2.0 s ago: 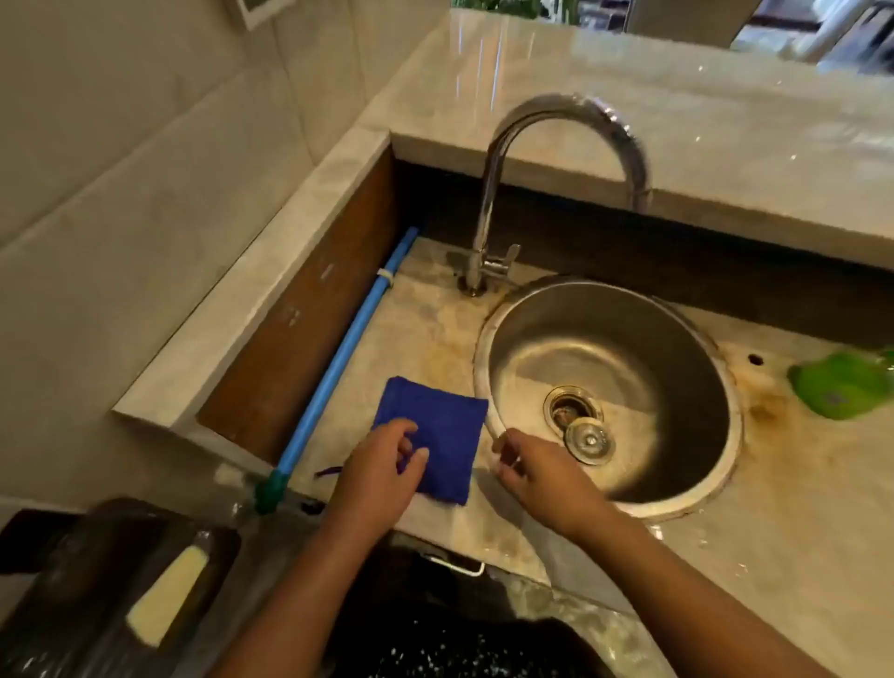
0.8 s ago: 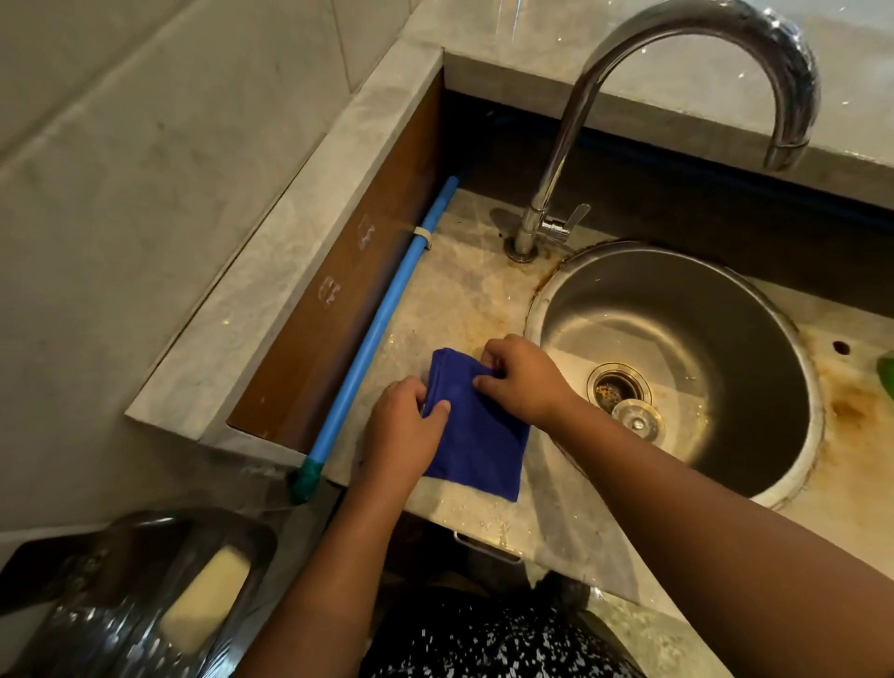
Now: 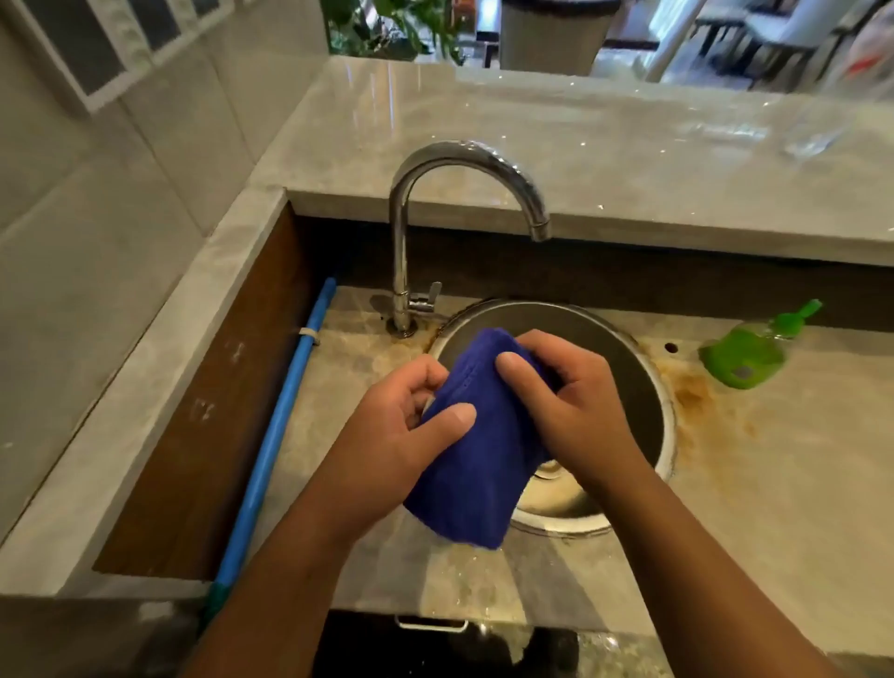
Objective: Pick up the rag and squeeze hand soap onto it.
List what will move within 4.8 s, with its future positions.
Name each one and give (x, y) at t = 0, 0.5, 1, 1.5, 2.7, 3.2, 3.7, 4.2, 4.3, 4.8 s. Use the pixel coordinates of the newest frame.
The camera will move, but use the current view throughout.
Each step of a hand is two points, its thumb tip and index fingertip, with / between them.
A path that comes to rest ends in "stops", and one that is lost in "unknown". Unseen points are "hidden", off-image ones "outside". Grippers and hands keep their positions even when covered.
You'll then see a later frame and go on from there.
blue rag: (478, 440) (611, 437) (796, 412) (789, 402) (791, 349) (788, 350) (788, 343) (743, 360) (729, 370) (623, 453)
left hand: (476, 402)/(471, 393) (640, 443)/(655, 380) (807, 430)/(783, 390) (784, 390)/(774, 379) (798, 333)/(784, 322) (790, 336)/(776, 326) (784, 331)/(774, 319) (717, 341)/(729, 321) (693, 349)/(713, 329) (614, 454)/(633, 413)
right hand: (498, 353)/(486, 368) (569, 320)/(556, 331) (762, 327)/(748, 342) (824, 290)/(808, 292) (749, 268)/(732, 298) (759, 275)/(739, 286) (750, 271)/(734, 298) (776, 269)/(775, 295) (773, 266)/(745, 307) (668, 366)/(636, 390)

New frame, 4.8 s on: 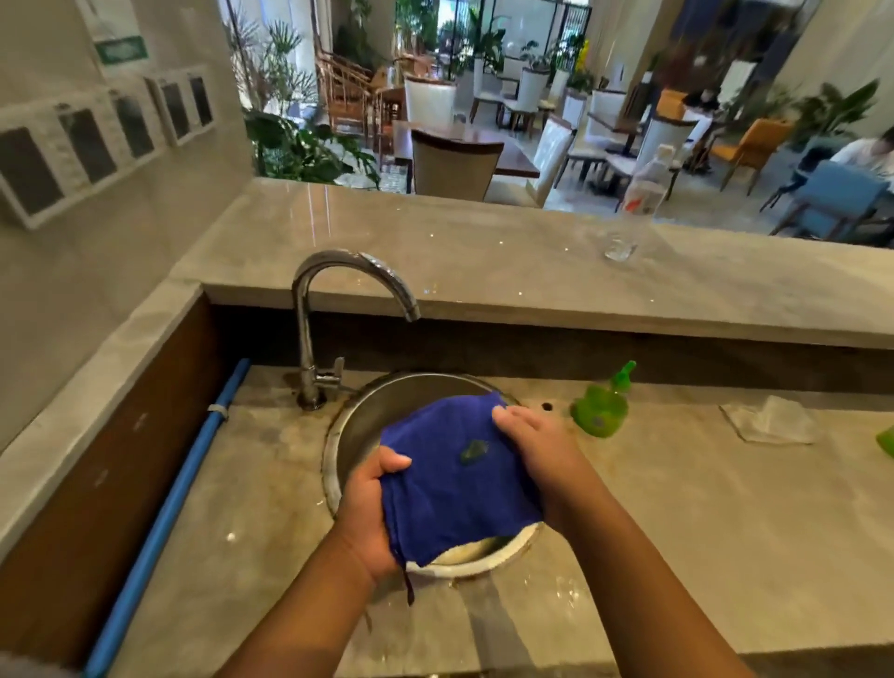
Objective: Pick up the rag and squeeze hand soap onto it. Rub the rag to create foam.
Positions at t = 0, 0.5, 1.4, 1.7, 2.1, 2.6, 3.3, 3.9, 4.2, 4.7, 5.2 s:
blue rag: (458, 475) (453, 503) (467, 459) (455, 457) (458, 454) (460, 427) (460, 425) (438, 422) (450, 438) (460, 438) (450, 466)
left hand: (434, 467)/(465, 443) (418, 467)/(442, 463) (428, 427)/(460, 425) (441, 419)/(489, 419) (439, 416)/(491, 420) (439, 405)/(485, 403) (443, 414)/(491, 415) (402, 403)/(463, 412) (404, 405)/(448, 412) (418, 405)/(424, 413) (417, 391)/(432, 396)
right hand: (492, 408)/(474, 428) (495, 440)/(479, 442) (509, 398)/(490, 398) (458, 422)/(440, 412) (465, 419)/(442, 418) (468, 377)/(448, 374) (466, 378)/(446, 381) (437, 443)/(421, 424) (465, 372)/(447, 390) (520, 380)/(499, 375) (465, 440)/(439, 456)

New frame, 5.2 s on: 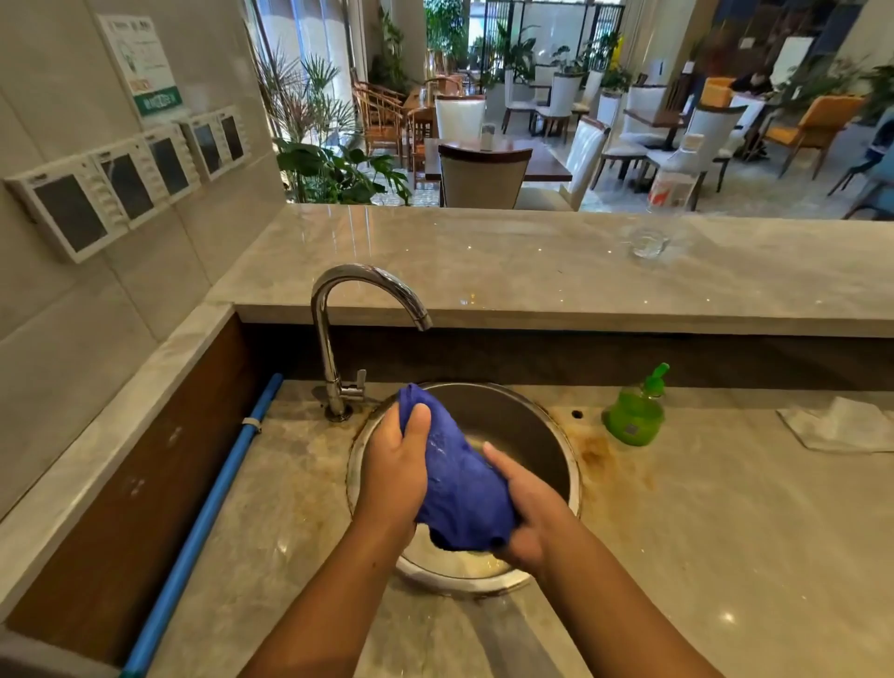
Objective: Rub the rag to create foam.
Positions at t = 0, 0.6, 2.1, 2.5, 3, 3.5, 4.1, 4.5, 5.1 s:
blue rag: (458, 475) (506, 463) (540, 458) (531, 477) (500, 488) (487, 458) (493, 474) (513, 473) (503, 464)
left hand: (421, 400)/(437, 404) (494, 449)/(503, 462) (543, 454)/(548, 471) (457, 418)/(481, 427) (490, 425)/(520, 436) (476, 411)/(498, 438) (428, 412)/(447, 423) (517, 429)/(538, 443) (497, 423)/(524, 437)
right hand: (474, 448)/(449, 465) (522, 400)/(493, 412) (550, 395)/(540, 417) (580, 420)/(577, 430) (506, 417)/(501, 448) (475, 461)/(470, 496) (536, 411)/(533, 427) (533, 411)/(515, 438) (512, 393)/(505, 417)

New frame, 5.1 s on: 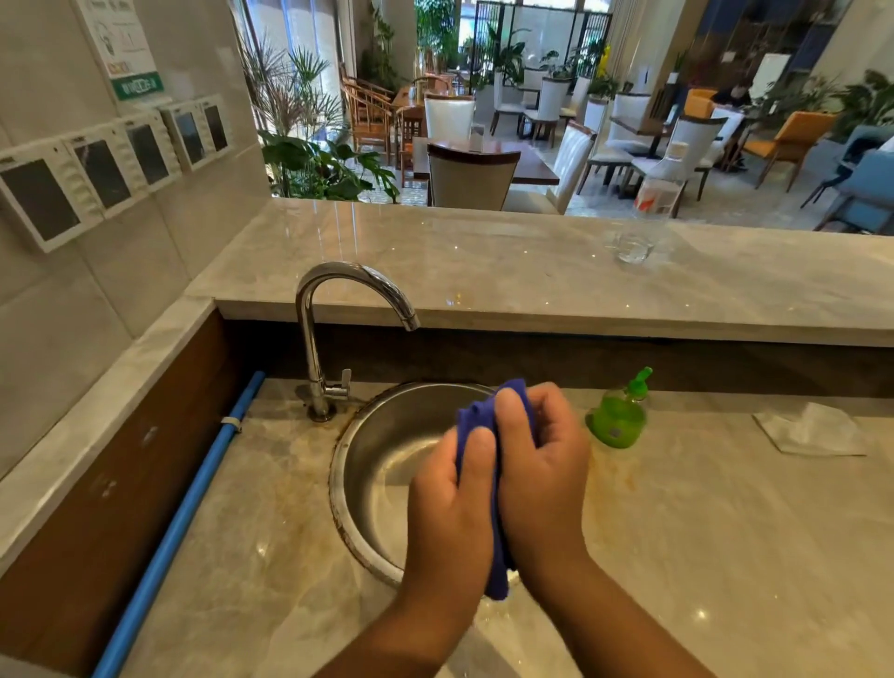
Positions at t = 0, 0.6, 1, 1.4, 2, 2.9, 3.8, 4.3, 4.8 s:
blue rag: (492, 468) (471, 437) (503, 453) (510, 441) (520, 471) (488, 448) (542, 486) (498, 454) (453, 430)
left hand: (486, 426)/(512, 440) (454, 391)/(475, 427) (499, 412)/(517, 435) (511, 427)/(532, 440) (508, 403)/(528, 434) (472, 366)/(494, 400) (462, 411)/(487, 417) (488, 405)/(517, 422) (448, 373)/(472, 383)
right hand: (502, 396)/(494, 420) (460, 427)/(463, 458) (511, 379)/(504, 406) (528, 375)/(517, 400) (539, 367)/(528, 399) (492, 420)/(489, 460) (593, 425)/(589, 448) (502, 397)/(494, 418) (472, 368)/(460, 388)

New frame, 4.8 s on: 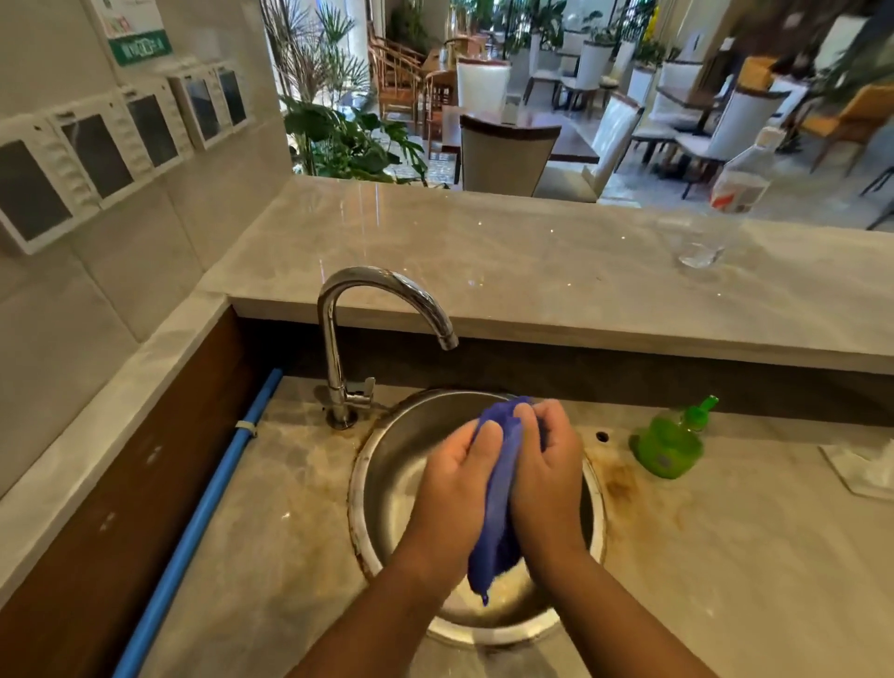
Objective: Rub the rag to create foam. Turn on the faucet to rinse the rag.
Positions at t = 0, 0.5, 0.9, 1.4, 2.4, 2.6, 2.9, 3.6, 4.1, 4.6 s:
blue rag: (500, 489) (440, 424) (433, 421) (470, 479) (453, 461) (440, 476) (409, 466) (363, 460) (355, 481) (359, 493)
left hand: (498, 421)/(527, 436) (441, 400)/(450, 437) (428, 397)/(446, 425) (461, 420)/(489, 433) (426, 417)/(435, 414) (436, 440)/(449, 447) (388, 440)/(386, 429) (348, 417)/(335, 416) (334, 450)/(338, 448) (336, 458)/(345, 455)
right hand: (523, 408)/(507, 432) (429, 428)/(420, 450) (426, 423)/(419, 445) (484, 403)/(475, 423) (500, 384)/(492, 401) (473, 394)/(462, 408) (446, 401)/(438, 417) (384, 404)/(385, 426) (372, 374)/(363, 388) (366, 389)/(358, 390)

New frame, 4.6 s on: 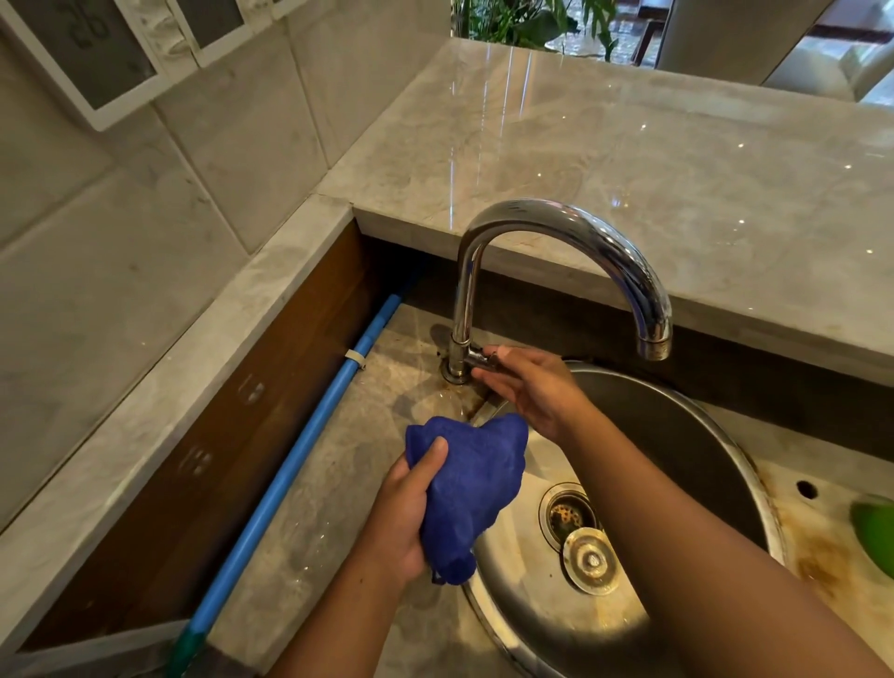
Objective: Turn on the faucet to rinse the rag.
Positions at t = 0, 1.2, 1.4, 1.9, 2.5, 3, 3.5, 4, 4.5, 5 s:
blue rag: (468, 489) (577, 442) (593, 433) (604, 424) (605, 427) (602, 418) (603, 400) (600, 406) (600, 411) (598, 443)
left hand: (448, 441)/(458, 435) (580, 423)/(566, 379) (590, 409)/(583, 376) (590, 390)/(580, 369) (602, 382)/(612, 384) (599, 392)/(620, 411) (612, 397)/(629, 416) (600, 409)/(623, 424) (604, 411)/(617, 416) (591, 400)/(586, 396)
right hand: (496, 354)/(484, 350) (623, 419)/(598, 412) (651, 407)/(604, 409) (649, 395)/(648, 376) (635, 388)/(631, 395) (619, 389)/(612, 389) (610, 392)/(606, 392) (610, 400)/(604, 408) (615, 400)/(609, 405) (644, 408)/(636, 400)

